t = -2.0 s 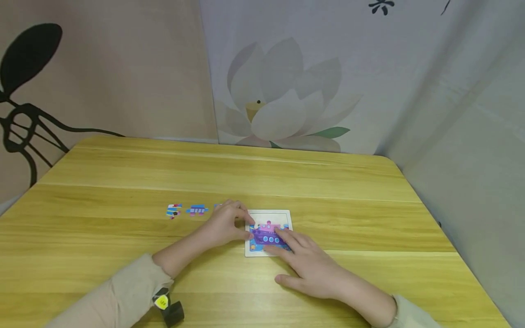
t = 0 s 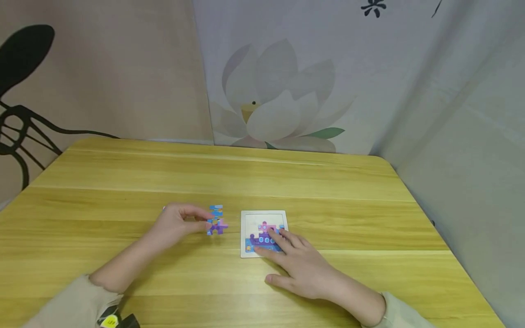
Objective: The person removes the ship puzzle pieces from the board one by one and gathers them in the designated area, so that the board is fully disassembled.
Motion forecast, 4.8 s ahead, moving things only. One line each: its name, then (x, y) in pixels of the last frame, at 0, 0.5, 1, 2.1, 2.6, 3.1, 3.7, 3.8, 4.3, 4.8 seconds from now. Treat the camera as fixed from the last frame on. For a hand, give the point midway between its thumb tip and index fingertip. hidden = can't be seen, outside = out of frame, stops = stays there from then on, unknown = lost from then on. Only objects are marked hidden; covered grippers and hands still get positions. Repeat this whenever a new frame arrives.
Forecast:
purple and blue ship bow puzzle piece: (217, 227) (194, 231) (174, 234) (164, 234) stops
left hand: (209, 222) (187, 224) (167, 227) (157, 231) (158, 230) (157, 229) (173, 221) (177, 221) (203, 221) (227, 219)

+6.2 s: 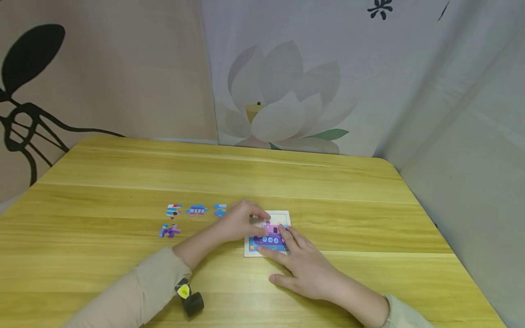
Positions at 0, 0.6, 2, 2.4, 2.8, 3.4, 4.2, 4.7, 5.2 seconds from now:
pink ship cabin puzzle piece: (270, 230) (269, 230) (267, 226) (258, 225) (246, 227) (220, 230) (193, 231) stops
left hand: (265, 227) (265, 229) (262, 219) (253, 218) (242, 220) (216, 222) (191, 223) stops

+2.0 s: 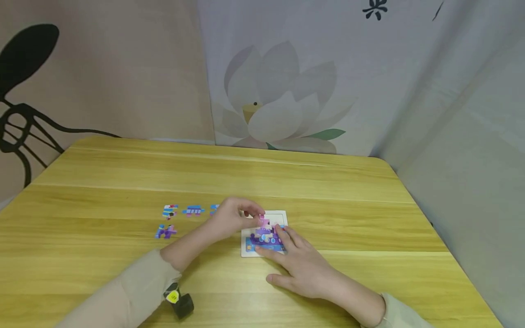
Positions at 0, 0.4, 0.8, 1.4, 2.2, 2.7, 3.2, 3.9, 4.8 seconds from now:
pink ship cabin puzzle piece: (263, 226) (254, 225) (243, 227) (216, 230) (189, 231) stops
left hand: (259, 219) (250, 218) (239, 220) (213, 223) (187, 224) (189, 225) (188, 224) (189, 228) (192, 226)

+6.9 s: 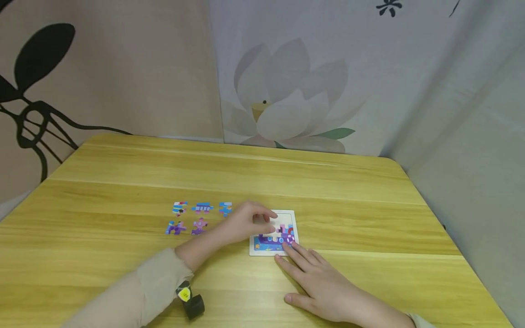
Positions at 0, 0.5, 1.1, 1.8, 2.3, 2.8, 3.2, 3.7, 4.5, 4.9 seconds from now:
pink and blue ship stern puzzle piece: (287, 231) (287, 231) (288, 232) (288, 231) (288, 229) (276, 222) (262, 225) (243, 224) (225, 225) (225, 226)
left hand: (271, 224) (279, 230) (281, 231) (281, 228) (280, 225) (269, 219) (255, 222) (236, 222) (219, 222) (218, 225)

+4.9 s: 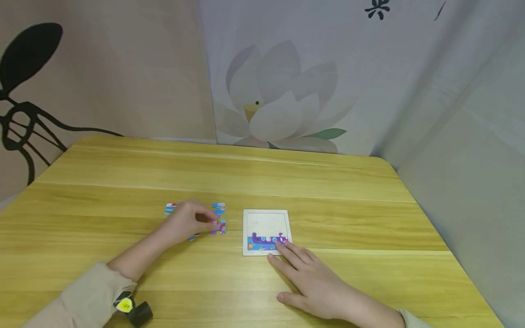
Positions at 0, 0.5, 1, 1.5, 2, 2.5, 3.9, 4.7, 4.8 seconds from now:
blue sea and purple hull corner puzzle piece: (254, 243) (254, 243) (254, 243) (254, 243) (254, 243) (254, 243) (255, 241) (246, 235) (241, 235)
left hand: (212, 226) (212, 227) (216, 224) (232, 228) (247, 235) (252, 243) (251, 238) (240, 227) (236, 227)

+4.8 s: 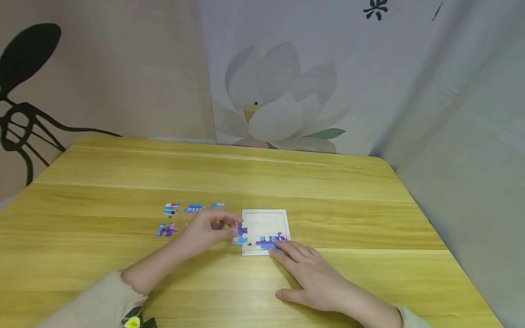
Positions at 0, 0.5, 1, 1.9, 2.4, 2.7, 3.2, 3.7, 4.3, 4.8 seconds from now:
blue sea and purple hull corner puzzle piece: (240, 235) (219, 238) (200, 243) (167, 249) (160, 252) stops
left hand: (235, 227) (215, 232) (196, 235) (163, 241) (157, 246) (157, 248) (159, 249) (159, 248) (180, 242) (210, 240)

